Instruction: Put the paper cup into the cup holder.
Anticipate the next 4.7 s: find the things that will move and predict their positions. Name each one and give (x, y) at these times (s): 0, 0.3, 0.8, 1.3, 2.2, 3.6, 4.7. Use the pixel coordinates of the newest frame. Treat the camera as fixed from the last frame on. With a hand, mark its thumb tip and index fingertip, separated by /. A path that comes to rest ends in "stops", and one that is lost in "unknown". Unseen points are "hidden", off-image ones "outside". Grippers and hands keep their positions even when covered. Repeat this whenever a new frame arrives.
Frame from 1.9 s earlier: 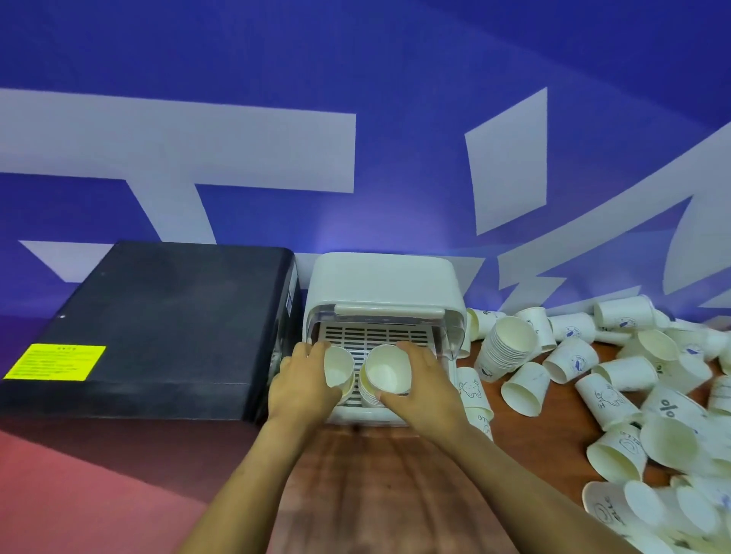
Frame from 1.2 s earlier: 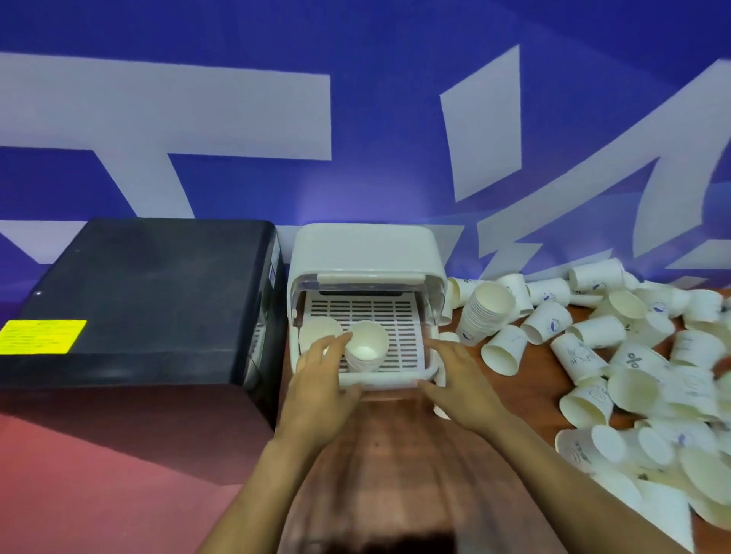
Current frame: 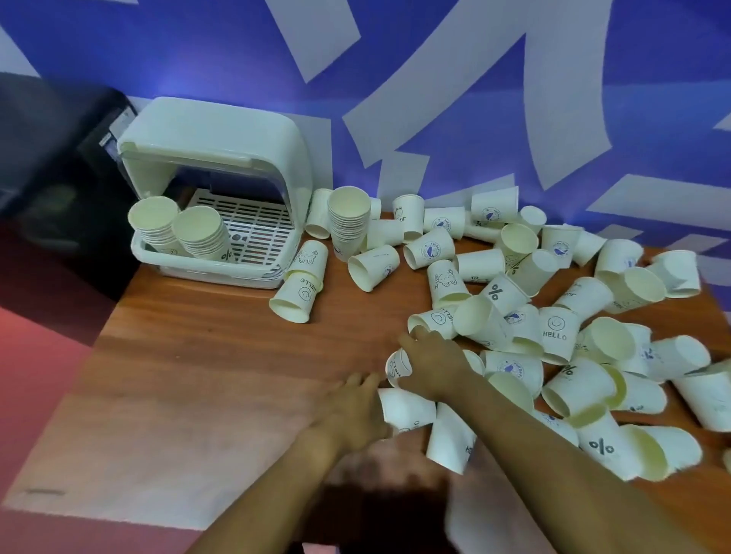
white printed paper cup: (407, 410) (409, 410) (333, 344) (124, 252) (90, 179) (150, 215) (150, 215)
smiley HELLO paper cup: (468, 364) (468, 364) (398, 317) (267, 265) (175, 203) (196, 222) (196, 222)
paper cup with blue logo: (482, 322) (482, 322) (482, 322) (482, 322) (482, 322) (482, 322) (469, 315)
left hand: (393, 428)/(384, 377) (394, 431)/(385, 383) (340, 360)/(331, 305) (159, 265)/(152, 209) (114, 195)/(106, 145) (157, 244)/(167, 209) (425, 339)/(418, 309)
right hand: (392, 375)/(399, 340) (409, 378)/(402, 342) (395, 327)/(415, 305) (249, 281)/(281, 245) (165, 230)/(186, 179) (223, 274)/(250, 231) (465, 324)/(470, 287)

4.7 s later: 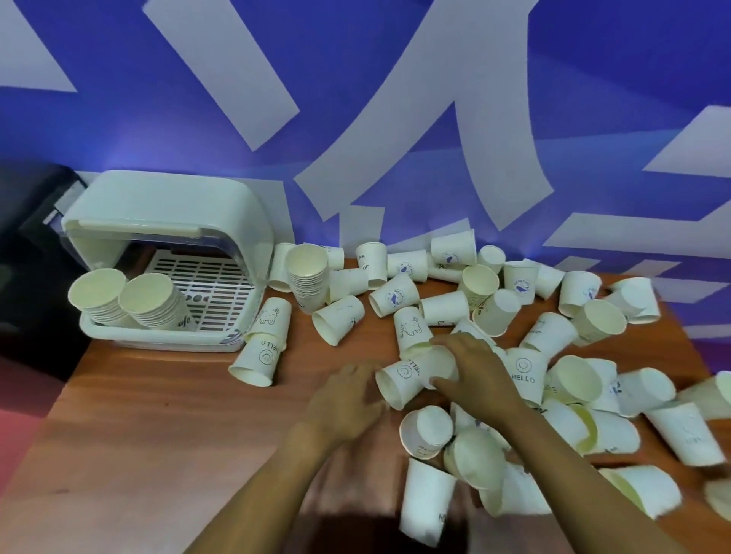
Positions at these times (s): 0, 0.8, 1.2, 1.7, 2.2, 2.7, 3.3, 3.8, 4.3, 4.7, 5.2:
smiley HELLO paper cup: (400, 383) (405, 380) (359, 349) (222, 362) (47, 359) (1, 286) (84, 283) (93, 288) stops
paper cup with blue logo: (435, 366) (438, 363) (426, 343) (311, 359) (175, 357) (135, 305) (141, 286) (146, 293) stops
smiley HELLO paper cup: (256, 361) (256, 361) (256, 361) (256, 361) (256, 361) (256, 361) (256, 361) (256, 361) (256, 361) (257, 360) (271, 359)
left hand: (388, 401)/(381, 367) (403, 396)/(386, 364) (365, 357)/(348, 308) (226, 364)/(224, 313) (48, 359)/(62, 311) (6, 292)/(2, 246) (88, 292)/(92, 255) (89, 311)/(89, 272) (187, 381)/(200, 346) (240, 367)/(234, 344) (271, 364)/(252, 346)
right hand: (428, 380)/(431, 340) (435, 380)/(437, 325) (413, 359)/(422, 302) (280, 370)/(312, 322) (145, 373)/(177, 318) (99, 323)/(136, 267) (110, 298)/(142, 249) (135, 318)/(153, 275) (234, 363)/(243, 333) (288, 339)/(273, 312) (295, 351)/(264, 331)

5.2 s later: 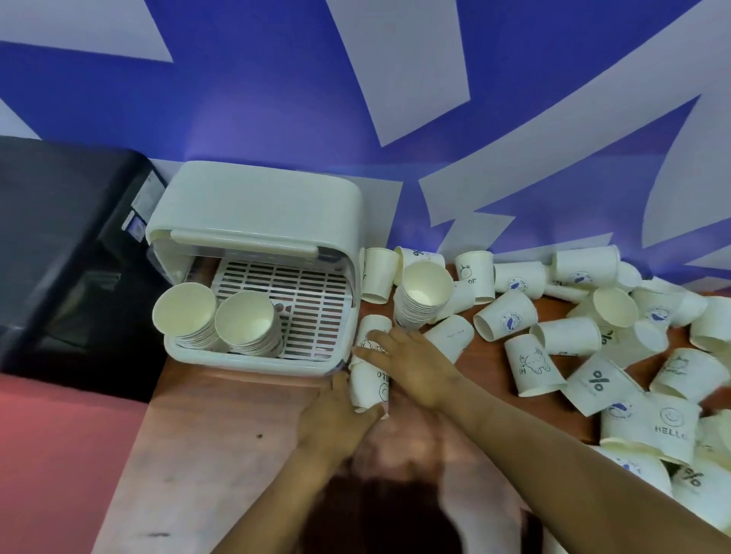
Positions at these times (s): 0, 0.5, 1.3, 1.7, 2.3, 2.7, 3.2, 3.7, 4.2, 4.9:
smiley HELLO paper cup: (369, 386) (362, 392) (257, 405) (152, 323) (163, 302) (195, 317) (195, 310) (181, 306) stops
paper cup with animal drawing: (372, 335) (384, 362) (354, 374) (272, 353) (233, 307) (243, 312) stops
left hand: (384, 403)/(351, 373) (370, 422)/(345, 371) (263, 436)/(261, 360) (143, 350)/(145, 278) (158, 318)/(151, 257) (192, 333)/(191, 279) (199, 328)/(199, 270) (274, 423)/(289, 384) (401, 417)/(405, 384) (466, 373)/(430, 336)
right hand: (400, 381)/(365, 357) (401, 401)/(385, 350) (330, 404)/(357, 346) (240, 386)/(281, 313) (192, 335)/(247, 269) (207, 335)/(258, 279) (224, 350)/(269, 290) (328, 418)/(343, 380) (463, 421)/(465, 394) (523, 381)/(549, 346)

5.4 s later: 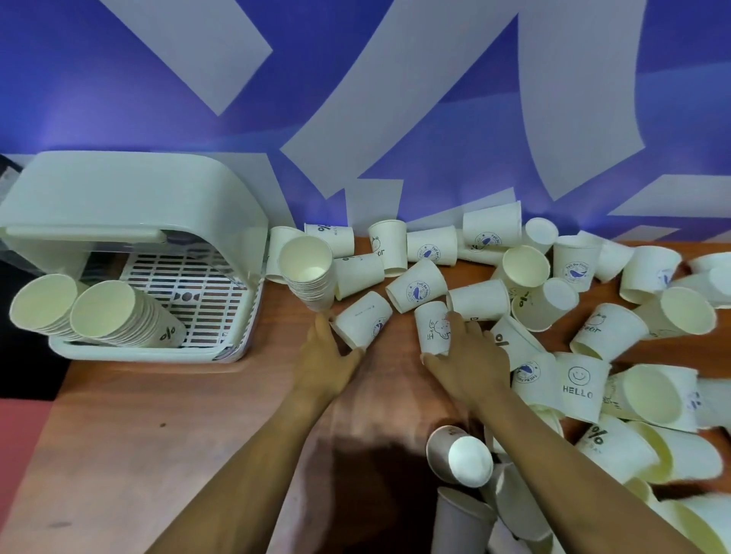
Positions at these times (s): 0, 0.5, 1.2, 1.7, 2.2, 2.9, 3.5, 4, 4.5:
white printed paper cup: (362, 320) (340, 343) (174, 369) (37, 395) outside outside (2, 298) (48, 305) (40, 302)
paper cup with animal drawing: (434, 329) (430, 323) (308, 350) (178, 395) (99, 377) (57, 301) (90, 307) (104, 310) (101, 307)
left hand: (364, 346)/(334, 316) (340, 363)/(315, 325) (145, 412)/(133, 328) outside outside outside outside (33, 340)/(17, 273) (28, 417)/(39, 360)
right hand: (424, 347)/(451, 308) (418, 357)/(450, 300) (273, 395)/(324, 313) (111, 437)/(155, 350) outside/(67, 334) outside (25, 338)/(53, 278) (61, 348)/(86, 280) (130, 423)/(153, 362)

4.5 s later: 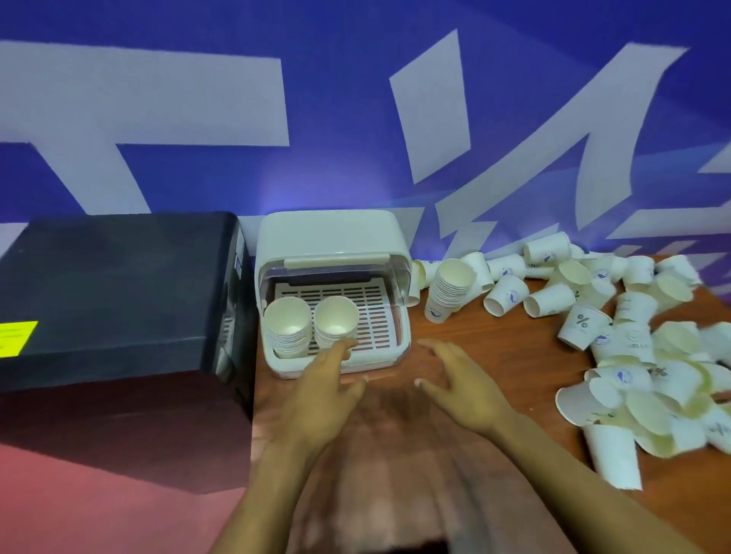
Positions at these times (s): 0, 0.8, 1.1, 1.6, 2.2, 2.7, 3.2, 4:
white paper cup with lettering: (613, 456) (613, 456) (621, 458) (602, 447) (506, 383) (341, 366) (284, 298) (295, 319)
white paper cup with lettering: (587, 401) (587, 401) (591, 404) (589, 385) (552, 349) (419, 363) (362, 301) (338, 318)
left hand: (363, 375)/(359, 336) (563, 405)/(538, 387) (627, 439)/(598, 425) (626, 446)/(592, 425) (531, 400)/(491, 348) (364, 386)/(336, 340) (296, 314)/(266, 263) (315, 342)/(274, 291)
right hand: (415, 379)/(416, 336) (587, 383)/(577, 350) (604, 410)/(569, 368) (606, 394)/(586, 359) (556, 378)/(549, 322) (414, 382)/(421, 334) (353, 327)/(372, 277) (336, 345)/(354, 296)

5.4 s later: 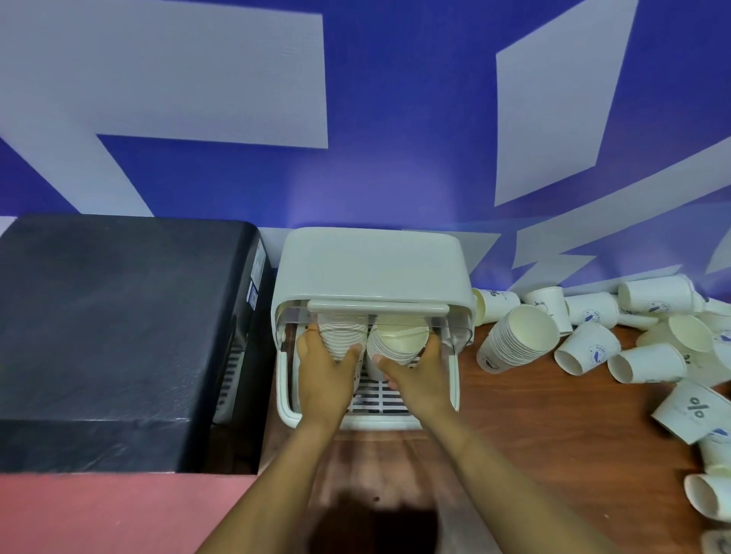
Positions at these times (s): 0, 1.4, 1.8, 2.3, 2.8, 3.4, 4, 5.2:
stack of paper cups: (342, 336) (325, 321) stops
stack of paper cups: (395, 344) (397, 326) stops
white paper cup: outside outside outside outside outside (568, 487) (341, 394) (321, 376)
paper cup with blue logo: (709, 497) (709, 497) (709, 497) (716, 488) (716, 491) (658, 472) (435, 402) (366, 394)
left hand: (359, 344)/(330, 320) (481, 496)/(464, 453) (609, 540)/(581, 499) outside outside (616, 534)/(569, 447) (359, 427)/(327, 355) (363, 422)/(325, 353)
right hand: (378, 359)/(409, 333) (544, 488)/(546, 464) (685, 518)/(679, 489) outside outside (696, 507)/(687, 433) (435, 431)/(447, 362) (384, 433)/(390, 364)

